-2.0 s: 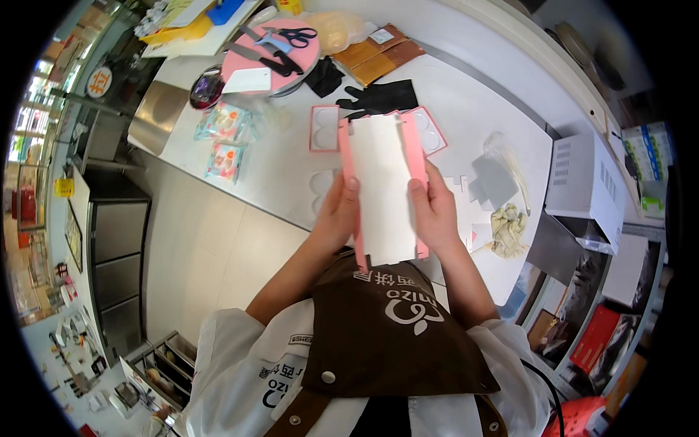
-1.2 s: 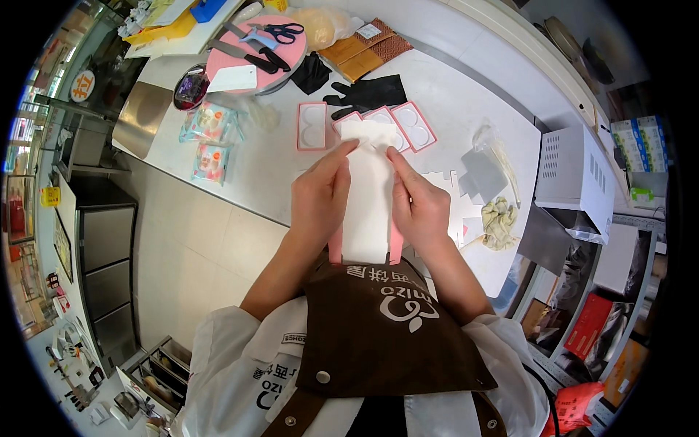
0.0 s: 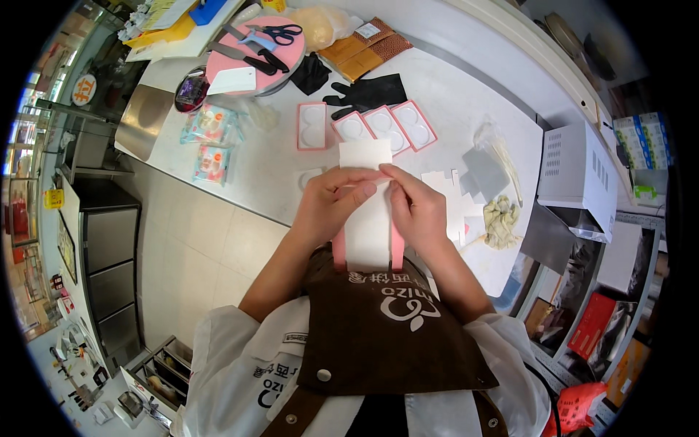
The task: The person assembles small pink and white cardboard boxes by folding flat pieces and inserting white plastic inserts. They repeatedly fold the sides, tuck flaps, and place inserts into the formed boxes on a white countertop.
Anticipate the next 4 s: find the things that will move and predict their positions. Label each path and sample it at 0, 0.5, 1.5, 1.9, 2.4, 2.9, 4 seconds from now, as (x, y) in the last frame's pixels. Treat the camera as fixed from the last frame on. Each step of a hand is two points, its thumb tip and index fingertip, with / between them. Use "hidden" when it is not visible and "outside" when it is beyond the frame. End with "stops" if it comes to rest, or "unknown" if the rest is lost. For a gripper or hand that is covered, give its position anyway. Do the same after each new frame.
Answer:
pink and white cardboard box: (368, 213) (372, 212) (384, 219) (383, 223) (386, 224) (391, 213) (398, 188)
left hand: (368, 185)/(375, 179) (369, 182)/(378, 174) (375, 184)/(377, 166) (367, 186)/(375, 175) (380, 190)/(392, 172) (374, 175)/(389, 161) (393, 170)/(395, 153)
right hand: (391, 183)/(388, 165) (389, 178)/(388, 172) (402, 170)/(410, 162) (395, 183)/(398, 175) (398, 190)/(403, 181) (406, 172)/(410, 166) (404, 164)/(411, 166)

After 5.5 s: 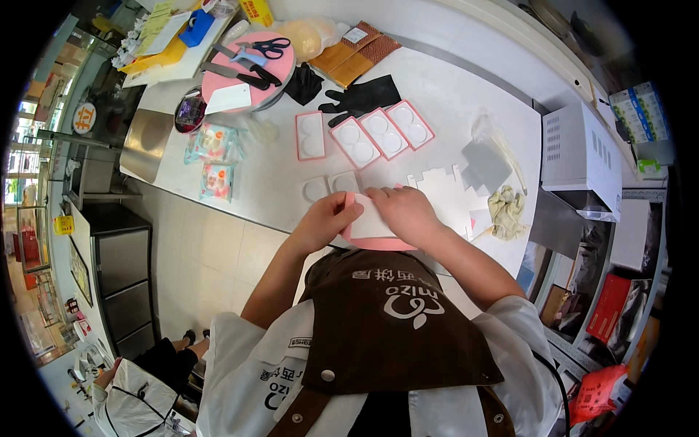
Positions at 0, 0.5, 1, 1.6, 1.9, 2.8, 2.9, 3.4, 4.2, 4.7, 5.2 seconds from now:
pink and white cardboard box: (375, 222) (369, 201) (373, 217) (351, 174) (386, 184) (378, 221) (378, 222) (382, 228) (381, 226) (381, 231) (382, 232)
left hand: (359, 206)/(358, 211) (334, 194)/(344, 195) (354, 218)/(347, 225) (318, 190)/(321, 198) (378, 230)/(376, 213) (359, 201)/(364, 185) (359, 202)/(363, 186) (368, 205)/(373, 196) (374, 204)/(374, 191) (368, 207)/(376, 198) (377, 200)/(378, 196)
right hand: (384, 208)/(372, 187) (383, 233)/(378, 216) (390, 236)/(388, 231) (390, 194)/(398, 160) (406, 180)/(423, 153) (395, 212)/(386, 181) (396, 213)/(387, 183) (396, 209)/(391, 199) (395, 198)/(395, 183) (388, 208)/(392, 200) (389, 200)/(396, 195)

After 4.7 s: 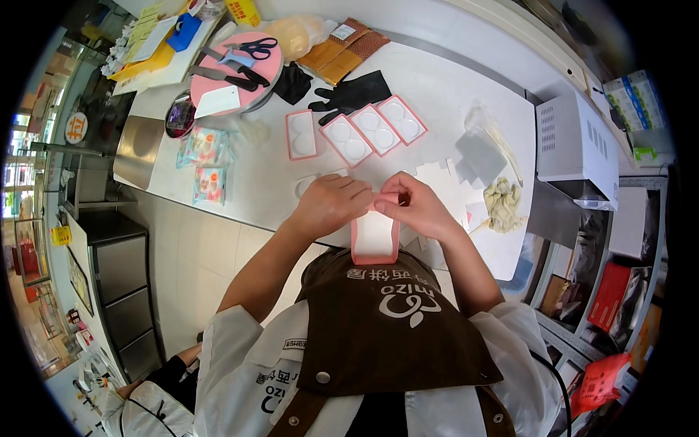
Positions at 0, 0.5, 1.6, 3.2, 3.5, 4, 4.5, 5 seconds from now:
pink and white cardboard box: (375, 229) (376, 229) (332, 217) (318, 219) (361, 229) (356, 235) (357, 234) (358, 229)
white plastic insert: (305, 188) (305, 188) (305, 188) (371, 202) (359, 210) (354, 233) (356, 233) (358, 229)
left hand: (360, 205)/(368, 195) (369, 198)/(370, 194) (304, 185)/(306, 187) (293, 186)/(298, 189) (345, 185)/(345, 186) (342, 196)/(342, 195) (352, 208)/(347, 199) (346, 208)/(343, 199)
right hand: (380, 206)/(385, 197) (382, 197)/(389, 192) (374, 182)/(373, 166) (403, 188)/(396, 179) (383, 200)/(370, 187) (361, 215)/(344, 193) (373, 212)/(357, 198) (364, 207)/(361, 187)

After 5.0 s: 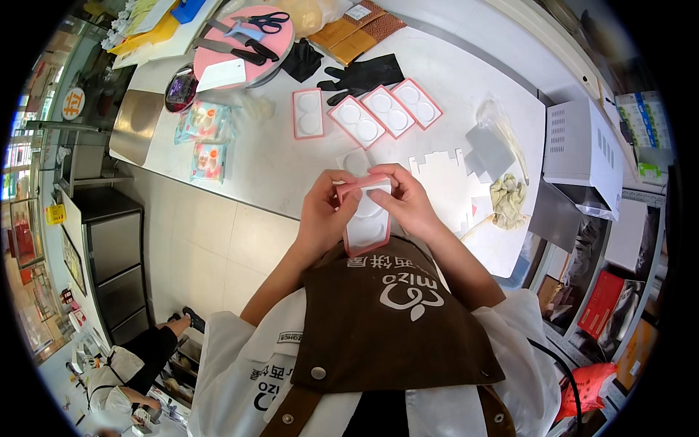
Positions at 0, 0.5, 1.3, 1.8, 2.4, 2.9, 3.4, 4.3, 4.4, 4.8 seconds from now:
pink and white cardboard box: (366, 216) (360, 215) (420, 206) (364, 168) (310, 159) stops
white plastic insert: (367, 216) (366, 216) (382, 208) (344, 171) (306, 161) stops
pink and white cardboard box: (443, 191) (443, 191) (443, 191) (443, 191) (439, 196) (408, 166) (385, 165) (370, 154) stops
left hand: (355, 193)/(353, 184) (356, 187)/(355, 179) (357, 224)/(357, 166) (321, 195)/(309, 174) (331, 195)/(330, 181) (362, 183)/(368, 182) (361, 195)/(366, 158) (308, 171)/(341, 157) (287, 169)/(336, 151) (324, 158)/(332, 177)
right hand: (374, 194)/(372, 173) (375, 189)/(380, 182) (383, 202)/(376, 198) (381, 199)/(384, 168) (451, 203)/(472, 195) (447, 168)/(441, 172) (413, 160)/(405, 158) (417, 168)/(404, 150) (414, 167)/(403, 148) (409, 171)/(400, 150)

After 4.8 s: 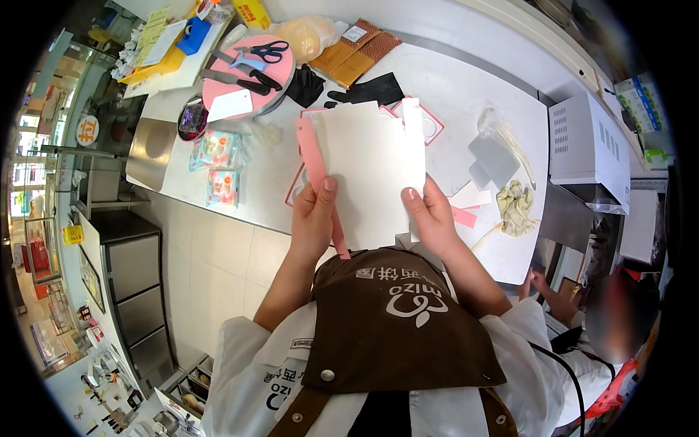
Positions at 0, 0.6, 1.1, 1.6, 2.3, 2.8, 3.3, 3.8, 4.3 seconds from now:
pink and white cardboard box: (367, 177) (360, 180) (366, 198) (377, 198) (379, 215) (380, 221) (383, 220) (387, 228) (386, 233)
left hand: (327, 182)/(336, 200) (355, 202)/(367, 209) (347, 201)/(359, 183) (346, 179)/(347, 145) (355, 177)/(362, 165) (374, 188)/(376, 180) (375, 187)/(376, 180) (378, 191)/(376, 174) (365, 194)/(372, 182)
right hand: (407, 189)/(398, 169) (387, 194)/(406, 148) (393, 182)/(394, 150) (401, 178)/(399, 139) (399, 185)/(388, 159) (397, 181)/(393, 174) (394, 180)/(394, 176) (398, 177)/(403, 163) (387, 199)/(388, 180)

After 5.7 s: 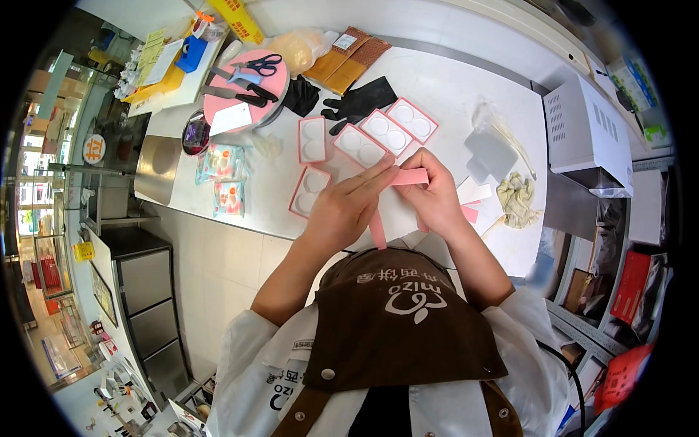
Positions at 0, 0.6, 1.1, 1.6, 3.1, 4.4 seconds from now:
pink and white cardboard box: (396, 208) (395, 202) (366, 187) (384, 195) (379, 206) (461, 244)
left hand: (372, 191)/(394, 167) (379, 188)/(396, 167) (361, 178)/(352, 161) (383, 195)/(379, 171) (360, 204)/(349, 174) (452, 216)/(455, 203)
right hand: (395, 181)/(404, 178) (396, 179)/(402, 176) (408, 175)/(413, 163) (389, 181)/(378, 187) (399, 195)/(402, 163) (477, 231)/(477, 206)

